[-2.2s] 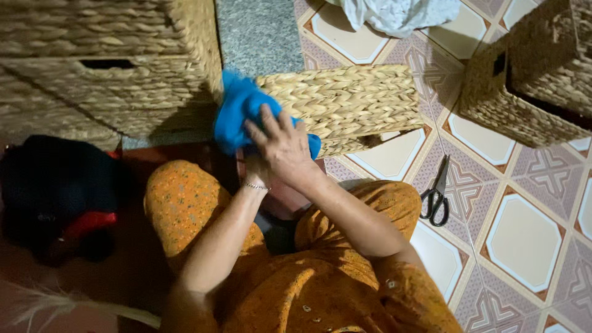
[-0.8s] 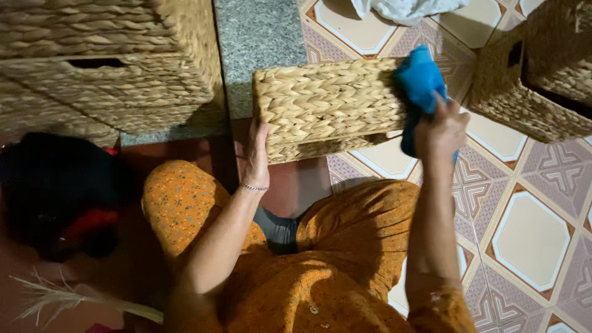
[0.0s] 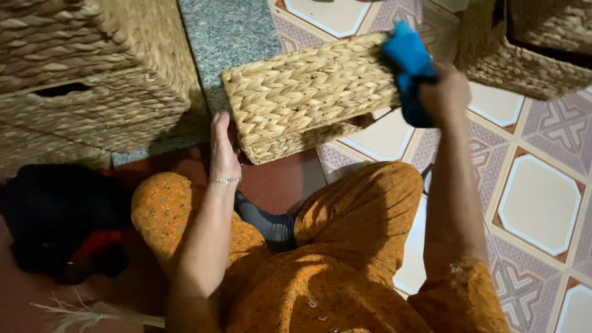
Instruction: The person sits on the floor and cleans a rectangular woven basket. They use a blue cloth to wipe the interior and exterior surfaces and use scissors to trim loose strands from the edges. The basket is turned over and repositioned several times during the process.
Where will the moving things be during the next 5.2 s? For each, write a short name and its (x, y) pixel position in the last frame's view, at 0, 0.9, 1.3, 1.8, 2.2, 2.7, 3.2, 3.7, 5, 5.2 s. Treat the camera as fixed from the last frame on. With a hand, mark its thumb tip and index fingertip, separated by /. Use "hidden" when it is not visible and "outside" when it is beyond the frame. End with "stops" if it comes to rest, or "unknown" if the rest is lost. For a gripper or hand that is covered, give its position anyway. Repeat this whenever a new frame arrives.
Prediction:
small woven basket: (310, 97) (335, 81) (328, 82) (337, 79) (326, 80) (338, 78) (329, 79) (335, 79) (319, 69) (319, 70)
blue cloth: (410, 69) (432, 113) (384, 73) (288, 89) (375, 52) (295, 60) (401, 61) (305, 94) (407, 105) (407, 105)
black scissors: (426, 176) (426, 176) (426, 176) (426, 176) (426, 176) (426, 176) (426, 176) (426, 176) (441, 152) (440, 156)
left hand: (224, 116)/(223, 107) (298, 142)/(267, 112) (290, 128)/(265, 113) (291, 133)/(268, 117) (293, 127)/(267, 111) (290, 131)/(265, 112) (291, 129)/(265, 110) (286, 135)/(273, 119) (326, 101)/(326, 94) (330, 99)/(329, 98)
right hand: (422, 82)/(422, 66) (435, 109)/(437, 106) (375, 108)/(380, 83) (315, 110)/(303, 101) (386, 77)/(381, 61) (321, 78)/(314, 69) (393, 93)/(396, 74) (321, 122)/(317, 102) (431, 176)/(443, 167) (430, 185)/(443, 176)

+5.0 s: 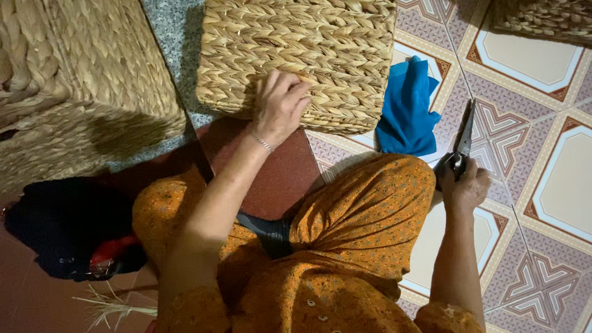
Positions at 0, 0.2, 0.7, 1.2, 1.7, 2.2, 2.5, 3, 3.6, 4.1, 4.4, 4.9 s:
black scissors: (460, 148) (460, 148) (467, 148) (375, 129) (361, 120) (409, 106) (405, 108) (402, 115) (400, 98) (402, 68) (396, 59) (387, 53)
left hand: (309, 97)/(308, 89) (314, 93)/(313, 92) (310, 86)/(309, 91) (281, 104)/(264, 79) (282, 105)/(263, 75) (280, 105)/(264, 74) (311, 86)/(309, 75) (331, 79)/(331, 79) (314, 59)/(320, 62) (331, 19)/(330, 35) (317, 29)/(327, 26) (342, 8)/(335, 33)
right hand: (450, 166)/(466, 155) (450, 174)/(466, 164) (449, 158)/(473, 142) (388, 148)/(385, 119) (374, 140)/(370, 108) (398, 124)/(415, 92) (397, 138)/(418, 104) (410, 143)/(416, 113) (397, 130)/(416, 96) (397, 102)/(416, 69) (396, 94)/(408, 61) (394, 82)/(398, 51)

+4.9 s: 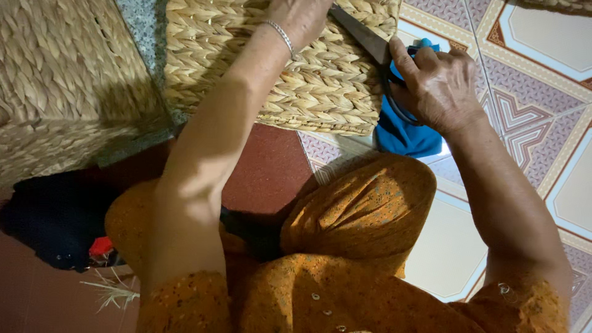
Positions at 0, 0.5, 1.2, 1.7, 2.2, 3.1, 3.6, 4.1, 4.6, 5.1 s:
small woven basket: (282, 57) (283, 55) (278, 47) (267, 57) (269, 69) (268, 47) (245, 93) (243, 140) (293, 81) outside
black scissors: (379, 54) (385, 60) (433, 21) (412, 85) (410, 92) (490, 150) (477, 168) stops
left hand: outside/(323, 18) (252, 6)/(253, 0) (198, 30)/(152, 2) (178, 90)/(134, 57) (163, 90)/(118, 45) (143, 72)/(138, 55) (135, 149)/(125, 112) (122, 138)/(140, 137) (178, 147)/(142, 35) (296, 72)/(297, 13)
right hand: (391, 80)/(396, 44) (386, 94)/(400, 55) (424, 33)/(413, 35) (410, 98)/(398, 103) (400, 106)/(395, 97) (475, 163)/(492, 158) (434, 148)/(434, 134) (370, 140)/(335, 131) (386, 157)/(390, 137) outside

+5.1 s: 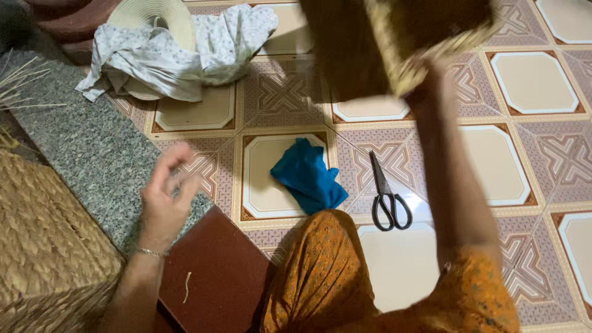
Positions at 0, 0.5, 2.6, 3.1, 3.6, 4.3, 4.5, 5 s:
small woven basket: (402, 42) (392, 14) stops
blue cloth: (309, 176) (309, 176) (266, 181) (265, 179) (292, 184) (339, 138) (324, 101) (171, 174)
large woven basket: (32, 240) (32, 240) hidden outside (203, 146) (207, 162) (206, 171) (216, 160)
left hand: (198, 178)/(186, 151) (211, 207)/(210, 196) unknown
right hand: (423, 58)/(421, 52) outside (271, 177)/(269, 165) (272, 177)/(269, 166) (295, 169)/(290, 159) (343, 146)/(349, 128) (323, 117)/(325, 87) (200, 192)/(181, 187)

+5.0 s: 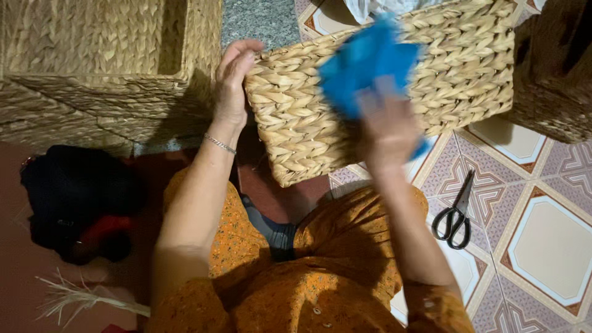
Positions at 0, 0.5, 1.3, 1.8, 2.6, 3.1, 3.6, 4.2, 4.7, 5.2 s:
blue cloth: (370, 72) (465, 33) (401, 44) (308, 71) (368, 48) (400, 45) (336, 66) (437, 57) (286, 88) (463, 38)
large woven basket: (379, 88) (363, 89) (363, 83) (364, 77) (363, 80) (355, 78) (360, 81) (345, 85) (350, 80) (360, 78)
left hand: (250, 60)/(257, 52) (244, 46)/(248, 48) (262, 62)/(245, 31) (248, 48)/(242, 28) (252, 51)/(245, 34) (250, 49)/(241, 27) (249, 49)/(240, 29) (244, 46)/(237, 25) (244, 44)/(234, 22) (259, 51)/(248, 28)
right hand: (369, 103)/(360, 88) (458, 68)/(457, 44) (413, 84)/(409, 67) (321, 106)/(307, 86) (380, 88)/(372, 68) (428, 74)/(424, 56) (352, 110)/(348, 86) (457, 88)/(465, 58) (304, 124)/(300, 102) (487, 74)/(485, 41)

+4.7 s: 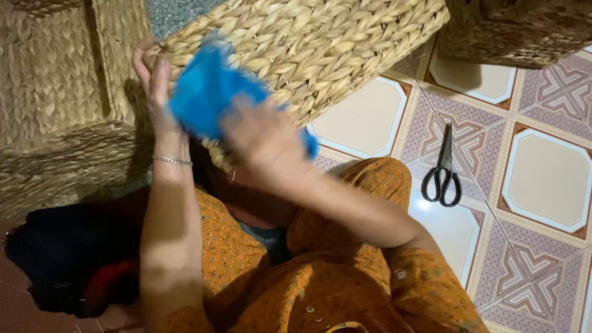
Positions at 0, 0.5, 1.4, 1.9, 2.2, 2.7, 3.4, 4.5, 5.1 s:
blue cloth: (217, 94) outside outside (447, 15) (466, 59) (457, 43) (231, 124) (239, 83) (468, 57)
large woven basket: (291, 65) (296, 61) (303, 60) (300, 71) (310, 72) (295, 75) (303, 65) (316, 58) (317, 77)
left hand: (167, 59)/(152, 39) (181, 64)/(165, 41) (193, 75)/(166, 52) (199, 81)/(173, 54) (200, 68)/(171, 33) (198, 76)/(145, 68) (192, 78)/(154, 61) (170, 66)/(167, 45) (202, 89)/(186, 83)
right hand: (249, 125)/(236, 104) (427, 19)/outside (382, 19)/outside (451, 19)/outside (465, 44)/(462, 42) (459, 58)/(472, 32) (263, 149)/(239, 132) (274, 112)/(252, 94) (468, 56)/(461, 58)

